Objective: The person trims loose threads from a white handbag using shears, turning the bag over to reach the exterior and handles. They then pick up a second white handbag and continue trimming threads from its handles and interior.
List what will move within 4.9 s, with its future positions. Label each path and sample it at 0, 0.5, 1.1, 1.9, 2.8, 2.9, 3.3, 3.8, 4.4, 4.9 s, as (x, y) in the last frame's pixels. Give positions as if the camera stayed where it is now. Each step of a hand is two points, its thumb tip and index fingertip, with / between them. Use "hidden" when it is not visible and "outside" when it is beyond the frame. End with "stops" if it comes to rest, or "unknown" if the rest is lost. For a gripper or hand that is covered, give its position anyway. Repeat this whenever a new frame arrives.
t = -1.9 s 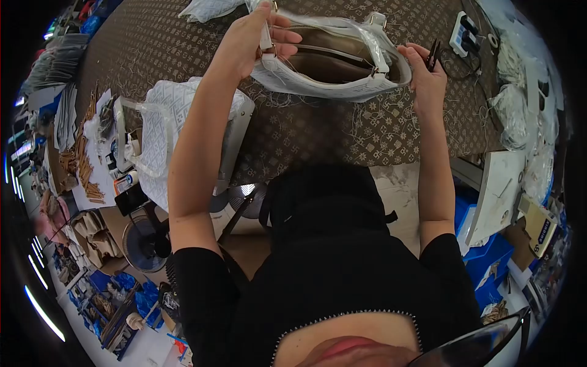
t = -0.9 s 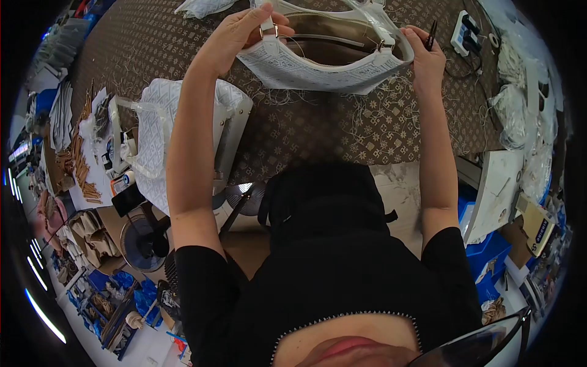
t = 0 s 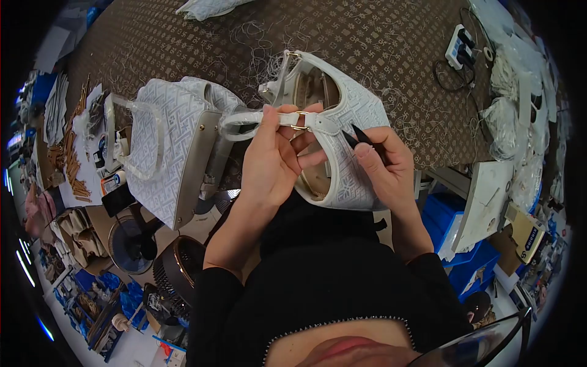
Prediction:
white patterned handbag: (338, 133) (342, 139) (343, 140) (343, 141) (343, 142) (344, 142) (344, 144) (342, 143) (328, 146) (329, 139)
small black thread shears: (365, 145) (359, 155) (356, 158) (357, 159) (363, 168) (372, 182) (422, 157) (360, 151) (401, 107) (387, 116)
left hand: (266, 107)/(297, 109) (307, 127)/(302, 110) unknown
right hand: (359, 146)/(355, 141) (349, 157)/(349, 149) (349, 162)/(349, 157) (350, 164)/(350, 159) (354, 174)/(357, 168) (363, 183)/(366, 176) (430, 148)/(430, 138) (332, 147)/(335, 141) (391, 102)/(393, 98) (376, 113)/(379, 108)

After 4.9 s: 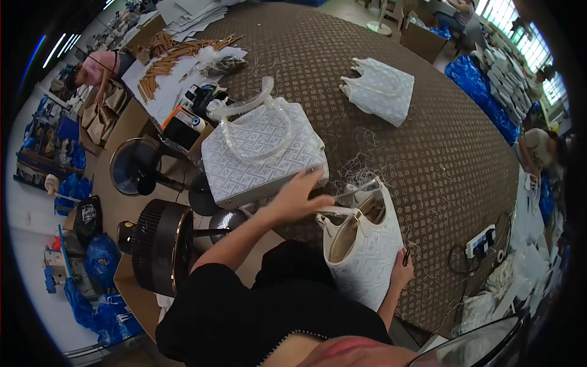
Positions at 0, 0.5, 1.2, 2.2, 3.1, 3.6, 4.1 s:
white patterned handbag: (362, 246) (383, 250) (371, 163) (246, 139) (251, 129) stops
white patterned handbag: (381, 90) (381, 90) (381, 90) (381, 90) (381, 90) (381, 90) (393, 91)
small black thread shears: (405, 258) (408, 268) (435, 263) (428, 246) (427, 251) (423, 260) (412, 263)
left hand: (331, 203)/(322, 176) (359, 235)/(362, 230) (297, 209)/(315, 193) (287, 165)/(295, 160) (382, 207)/(380, 204) (368, 106)/(352, 115) (371, 95)/(363, 93)
right hand: (401, 251)/(403, 250) (404, 258)/(404, 259) (434, 252)/(431, 246) (424, 238)/(421, 235) (428, 244)/(421, 242) (424, 253)/(417, 252) (414, 255)/(407, 255)

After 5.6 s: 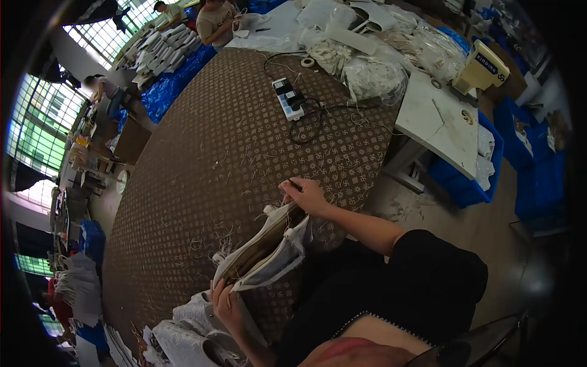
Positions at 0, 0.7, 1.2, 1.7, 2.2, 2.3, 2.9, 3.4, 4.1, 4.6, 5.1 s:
small black thread shears: (295, 185) (285, 181) (280, 182) (281, 179) (281, 179) (280, 179) (282, 185) (287, 204) stops
left hand: (231, 291)/(231, 287) (220, 294)/(221, 283) (193, 238)/(198, 230) (229, 266)/(222, 258) (253, 211)/(247, 211) (259, 206)/(257, 210) (255, 200)/(267, 209) (260, 205)/(274, 217) (261, 206)/(276, 218) (261, 206)/(277, 213) (262, 206)/(277, 213)
right hand: (285, 182)/(283, 186) (273, 180)/(273, 185) (270, 185)/(274, 189) (270, 183)/(272, 186) (270, 183)/(273, 186) (270, 183)/(273, 186) (281, 185)/(282, 188) (283, 208)/(286, 207) unknown

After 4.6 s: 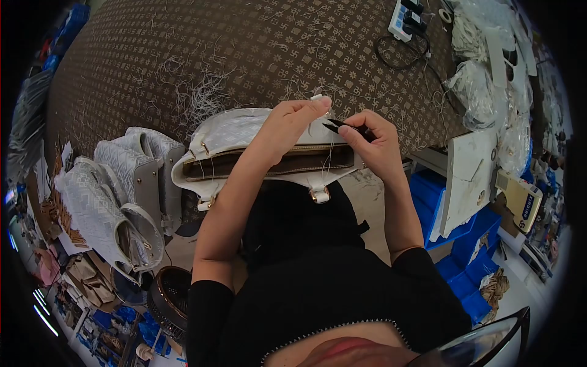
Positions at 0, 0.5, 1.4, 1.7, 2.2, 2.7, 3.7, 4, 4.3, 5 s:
small black thread shears: (350, 129) (351, 129) (351, 128) (353, 129) (352, 129) (349, 130) (386, 123) (354, 137) (353, 135) (341, 131)
right hand: (344, 130)/(346, 128) (344, 131)/(348, 130) (345, 131)/(348, 129) (347, 130)/(349, 129) (346, 131)/(348, 129) (344, 131)/(346, 130) (388, 123)/(384, 122) (349, 136)/(352, 136) (348, 136)/(353, 136) (332, 134)/(340, 130)

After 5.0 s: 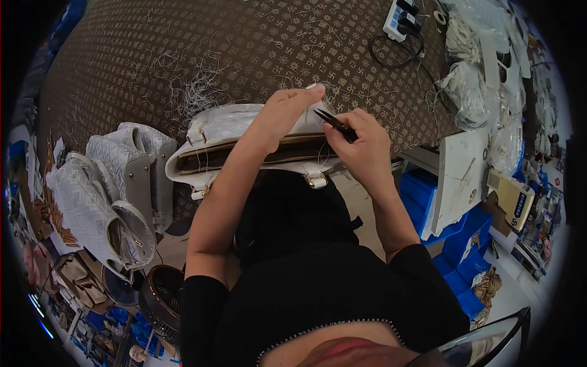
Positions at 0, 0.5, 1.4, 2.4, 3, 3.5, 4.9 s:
small black thread shears: (337, 125) (336, 115) (335, 116) (334, 111) (348, 113) (340, 121) (337, 125)
left hand: (323, 90)/(324, 104) (302, 81)/(311, 105) (302, 76)/(307, 107) (302, 75)/(313, 103) (302, 76)/(306, 108) (305, 77)/(309, 110) (321, 85)/(324, 107)

